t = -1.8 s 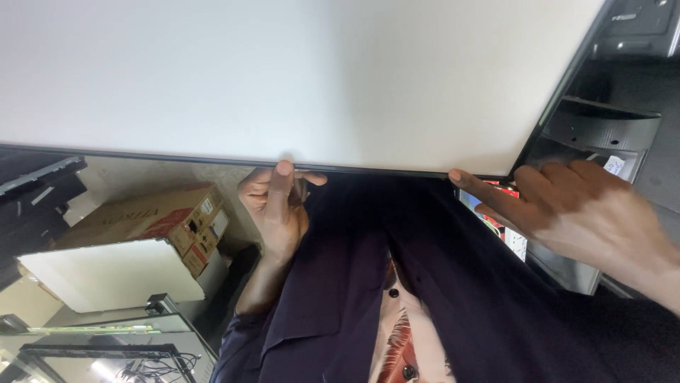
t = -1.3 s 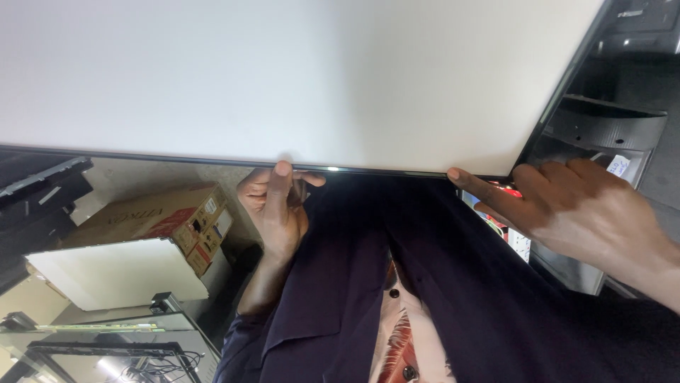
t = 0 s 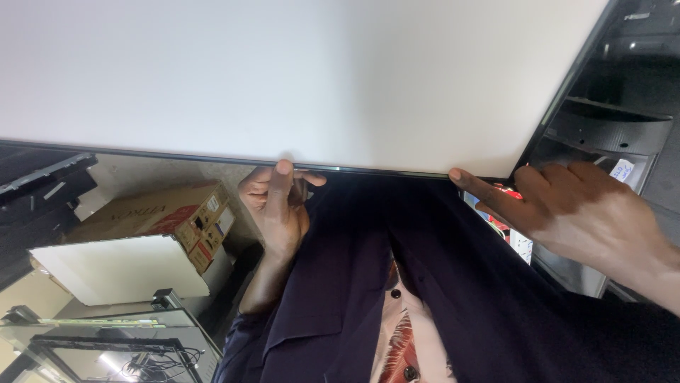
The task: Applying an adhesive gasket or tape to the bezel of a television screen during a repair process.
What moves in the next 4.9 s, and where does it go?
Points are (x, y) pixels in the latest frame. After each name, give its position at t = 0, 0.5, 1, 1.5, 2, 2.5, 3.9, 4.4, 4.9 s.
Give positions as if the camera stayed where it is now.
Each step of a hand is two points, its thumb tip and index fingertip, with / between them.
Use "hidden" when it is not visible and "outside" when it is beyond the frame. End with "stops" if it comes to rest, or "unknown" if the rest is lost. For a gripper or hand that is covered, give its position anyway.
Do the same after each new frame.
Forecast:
clear strip of tape backing: hidden (275, 201) (289, 160) (305, 174) (319, 187) (333, 200) (364, 217) stops
left hand: (285, 162)/(296, 202) (313, 205)/(301, 192) (295, 157)/(285, 169) (332, 152)/(342, 173) (405, 161)/(422, 161) (456, 256)/(424, 243) (383, 193)/(351, 219) (385, 193)/(353, 218) (385, 193)/(358, 216)
right hand: (519, 177)/(461, 170) (540, 172)/(457, 171) (482, 203)/(453, 166) (515, 178)/(452, 159) (481, 197)/(449, 157) (483, 201)/(453, 162) (487, 237)/(470, 216) (490, 234)/(471, 209) (550, 214)/(471, 208)

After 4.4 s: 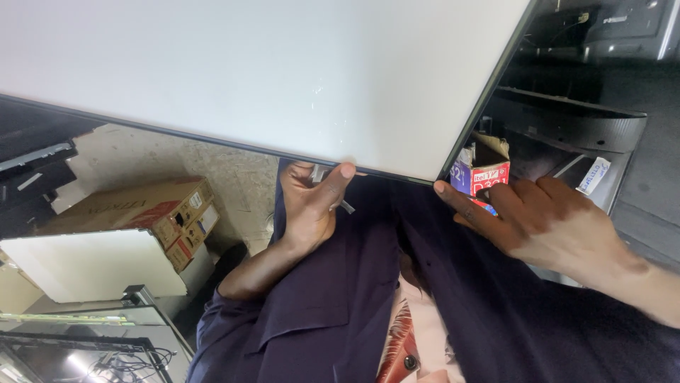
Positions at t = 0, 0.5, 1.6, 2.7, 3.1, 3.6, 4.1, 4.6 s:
thin roll of black adhesive tape: hidden hidden hidden (496, 203) (506, 185) (499, 188) (506, 192) (511, 198)
clear strip of tape backing: (331, 189) (331, 190) (289, 164) hidden hidden hidden (413, 189) (415, 188)
left hand: (353, 165)/(319, 189) (352, 164)/(324, 188) (246, 151)/(259, 162) (473, 201)/(478, 169) (462, 189)/(430, 190) (447, 197)/(434, 189) (456, 196)/(433, 191) (464, 202)/(442, 197)
right hand: (461, 213)/(440, 183) (520, 190)/(441, 183) (510, 194)/(446, 181) (498, 223)/(498, 206) outside unknown

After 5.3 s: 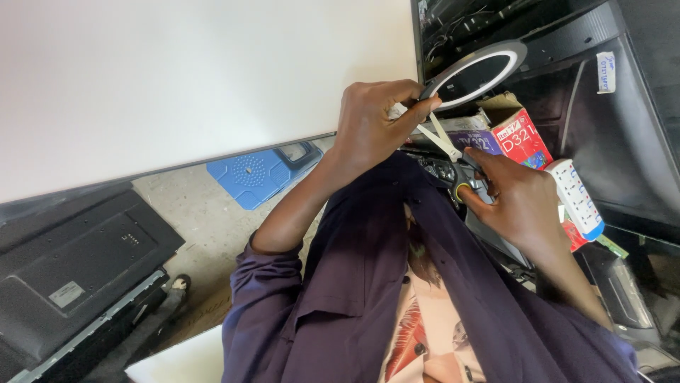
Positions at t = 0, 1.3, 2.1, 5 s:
thin roll of black adhesive tape: (476, 76) (472, 80) (471, 79) (288, 185)
clear strip of tape backing: (397, 111) (393, 113) (391, 112) (223, 352)
left hand: (438, 100)/(427, 105) (433, 101)/(419, 114) (431, 101)/(420, 111) outside
right hand: (466, 186)/(467, 149) (457, 180)/(459, 164) (460, 177)/(459, 150) (551, 226)/(512, 203)

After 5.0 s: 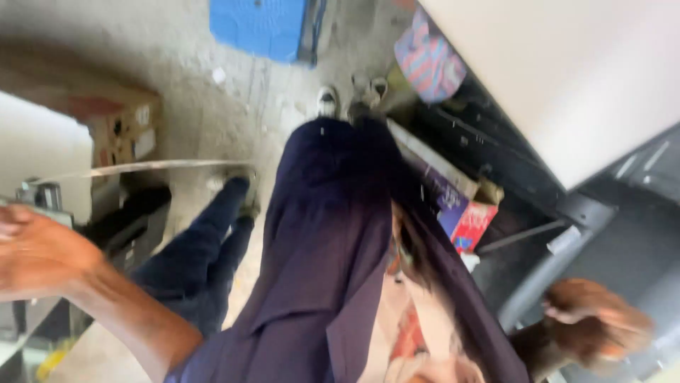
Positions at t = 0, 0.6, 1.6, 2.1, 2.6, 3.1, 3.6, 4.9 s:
thin roll of black adhesive tape: (378, 87) (378, 87) hidden hidden (328, 49) (327, 86) (436, 177) (411, 19)
clear strip of tape backing: (117, 169) (290, 149) (300, 119) (291, 95) (306, 119) (275, 75) (406, 113) hidden
left hand: (25, 224)/(32, 220) (275, 131)/(286, 125) (307, 127)/(295, 116) (288, 99)/(291, 102) (298, 112)/(298, 110) (271, 72)/(278, 86) (413, 97)/(427, 101) outside/(384, 50)
right hand: (602, 338)/(578, 299) (304, 157)/(299, 158) (353, 76)/(353, 76) (344, 72)/(343, 73) (331, 49)/(330, 47) (344, 63)/(337, 69) (455, 152)/(435, 146) (466, 65)/(470, 67)

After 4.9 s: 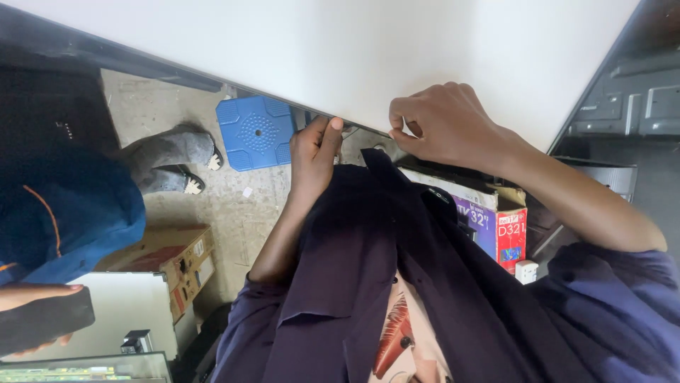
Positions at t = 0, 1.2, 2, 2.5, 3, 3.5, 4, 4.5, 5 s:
white TV screen panel with black bezel: (372, 48) (383, 39) outside outside outside outside outside outside outside
thin roll of black adhesive tape: (342, 130) hidden (229, 122) (214, 90) (245, 98) (290, 121) (240, 163) (272, 178) (304, 184)
left hand: (336, 117)/(338, 150) (327, 103)/(332, 140) (203, 88)/(202, 84) (159, 42)/(192, 64) (208, 56)/(223, 74) (261, 81)/(281, 87) (214, 141)/(221, 176) (234, 165)/(258, 202) (277, 168)/(290, 185)
right hand: (402, 134)/(405, 134) (530, 172)/(541, 171) (563, 133)/(564, 103) (584, 109)/(597, 75) (642, 49)/(657, 10) outside outside outside unknown

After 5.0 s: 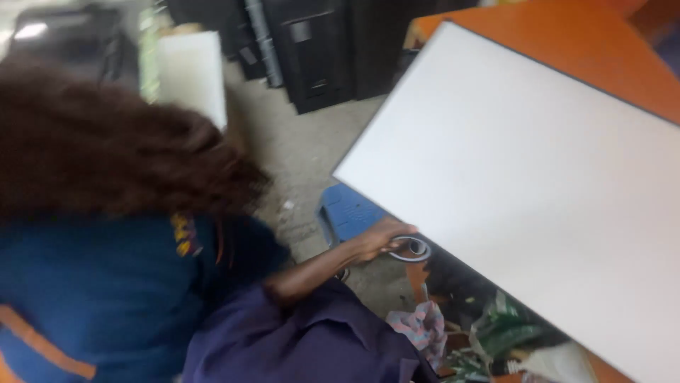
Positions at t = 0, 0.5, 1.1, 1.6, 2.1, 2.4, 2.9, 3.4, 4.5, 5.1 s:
white TV screen panel with black bezel: (537, 186) (531, 172) (526, 195) (530, 198) (526, 217) (530, 229) (522, 272) (510, 286) (517, 285) (517, 285)
thin roll of black adhesive tape: (409, 249) (421, 266) (456, 306) (440, 309) (384, 275) (391, 281) (408, 295) (430, 315) (439, 299) (409, 248)
left hand: (419, 226)/(405, 238) (431, 252)/(416, 267) (448, 296)/(429, 310) (439, 325)/(432, 302) (380, 296)/(390, 282) (410, 264)/(388, 279) (445, 318)/(439, 323) (436, 331)/(442, 331) (407, 287)/(417, 271) (397, 226)/(405, 222)

